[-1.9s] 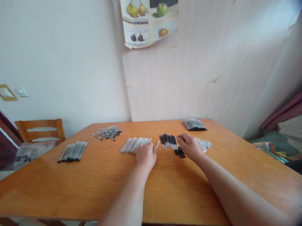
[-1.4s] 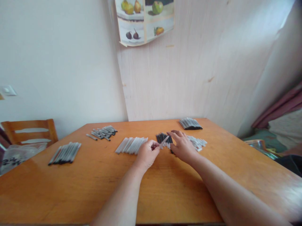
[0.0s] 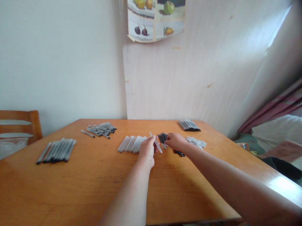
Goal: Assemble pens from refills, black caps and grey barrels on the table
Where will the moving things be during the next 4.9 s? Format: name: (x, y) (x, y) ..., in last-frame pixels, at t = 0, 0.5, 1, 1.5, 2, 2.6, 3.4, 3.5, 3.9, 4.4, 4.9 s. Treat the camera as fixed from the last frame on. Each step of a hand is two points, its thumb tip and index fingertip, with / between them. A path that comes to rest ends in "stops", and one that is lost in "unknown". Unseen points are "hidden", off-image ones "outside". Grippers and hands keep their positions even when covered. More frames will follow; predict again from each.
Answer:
translucent grey pen barrel: (156, 143) (156, 142) (156, 143) (158, 144) (163, 149) (167, 156) (167, 158) (168, 158) (168, 158) (166, 156) (166, 155)
black ink refill: hidden hidden hidden (173, 128) (179, 131) (181, 133) (182, 135) (182, 135) (180, 136) (172, 143) (171, 145)
left hand: (155, 136)/(157, 139) (155, 136)/(157, 138) (155, 136)/(157, 139) (158, 137)/(159, 140) (166, 141)/(166, 144) (175, 149)/(174, 149) (176, 153)/(176, 152) (176, 153)/(176, 152) (177, 152)/(176, 151) (174, 149)/(174, 149) (174, 147)/(173, 147)
right hand: (168, 143)/(169, 144) (162, 141)/(167, 143) (164, 141)/(167, 143) (177, 133)/(175, 131) (186, 129)/(182, 128) (191, 125)/(187, 126) (187, 127)/(189, 127) (187, 127)/(189, 127) (185, 128)/(184, 131) (174, 137)/(175, 140) (176, 136)/(175, 141)

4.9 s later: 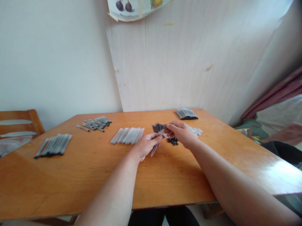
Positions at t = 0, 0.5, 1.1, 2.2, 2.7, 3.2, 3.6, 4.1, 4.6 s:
small black end cap: hidden hidden (179, 136) (170, 132) stops
left hand: (164, 137)/(165, 137) (163, 138)/(165, 138) (164, 138)/(165, 138) (166, 140)/(168, 140) stops
right hand: (167, 125)/(166, 131) (180, 130)/(180, 131) (183, 138)/(181, 139) (172, 132)/(171, 130) (171, 133)/(170, 131) stops

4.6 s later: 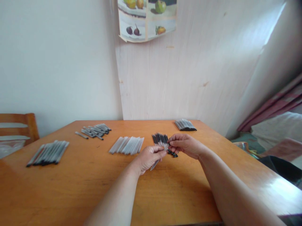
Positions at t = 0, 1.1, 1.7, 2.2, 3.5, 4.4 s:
translucent grey pen barrel: (158, 159) (158, 160) (158, 157) (152, 140) stops
small black end cap: (169, 143) (169, 144) (167, 140) (147, 130) (146, 133) hidden
left hand: (168, 153)/(169, 153) (167, 154)/(169, 155) (166, 150)/(167, 151) (155, 140)/(155, 140) (147, 135)/(146, 133) (144, 135)/(142, 135)
right hand: (172, 145)/(169, 144) (171, 145)/(170, 146) (170, 140)/(169, 144) (157, 151)/(159, 153) (159, 152)/(161, 154) (161, 144)/(162, 148)

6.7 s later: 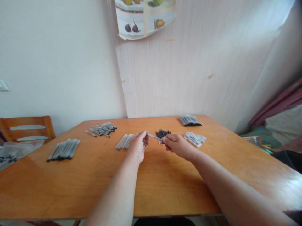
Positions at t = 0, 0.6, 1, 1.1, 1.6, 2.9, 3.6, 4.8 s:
left hand: (147, 133)/(147, 133) (147, 132)/(146, 132) (145, 132)/(146, 131) (146, 132)/(146, 132) (146, 132)/(145, 131) (144, 131)/(143, 130) (142, 131)/(141, 131) (144, 130)/(143, 129)

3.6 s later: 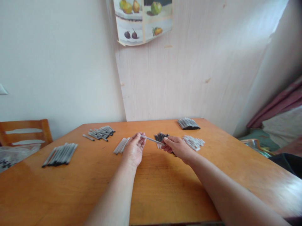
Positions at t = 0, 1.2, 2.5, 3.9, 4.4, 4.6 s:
clear pen cap: hidden hidden hidden (191, 147) (168, 148) (165, 148)
left hand: (141, 135)/(140, 135) (143, 134)/(142, 133) (152, 138)/(152, 139) stops
right hand: (163, 139)/(163, 146) (162, 143)/(164, 149) (191, 142)/(192, 144) (192, 149)/(193, 149) (170, 150)/(171, 149) (167, 152)/(168, 150)

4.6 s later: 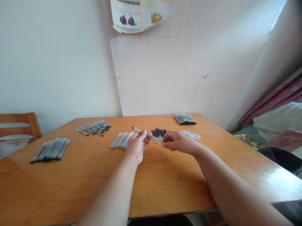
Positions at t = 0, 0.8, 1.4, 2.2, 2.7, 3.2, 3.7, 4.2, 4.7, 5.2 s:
translucent grey pen barrel: (145, 134) (146, 135) (147, 136) (146, 134) (147, 135) (145, 134) (149, 133) (155, 138) (158, 137) (181, 118)
small black end cap: (133, 127) (136, 128) (136, 131) (135, 130) (135, 128) (133, 128) (147, 125) hidden hidden hidden
clear pen cap: (162, 143) (158, 141) (158, 140) (158, 139) (157, 141) (157, 139) hidden hidden hidden hidden
left hand: (148, 132)/(148, 133) (151, 133)/(150, 133) (151, 133)/(150, 135) (151, 133)/(151, 135) (150, 133)/(150, 134) (149, 132)/(149, 134) (155, 135)/(155, 131) (156, 140)/(158, 137) (152, 140)/(150, 129) (152, 142)/(152, 135)
right hand: (164, 146)/(165, 144) (161, 144)/(163, 143) (161, 142)/(162, 142) (162, 141)/(162, 142) (161, 140)/(162, 143) (162, 141)/(163, 142) (164, 134)/(165, 137) (164, 135)/(169, 141) (167, 137)/(170, 139) (184, 119)/(185, 124)

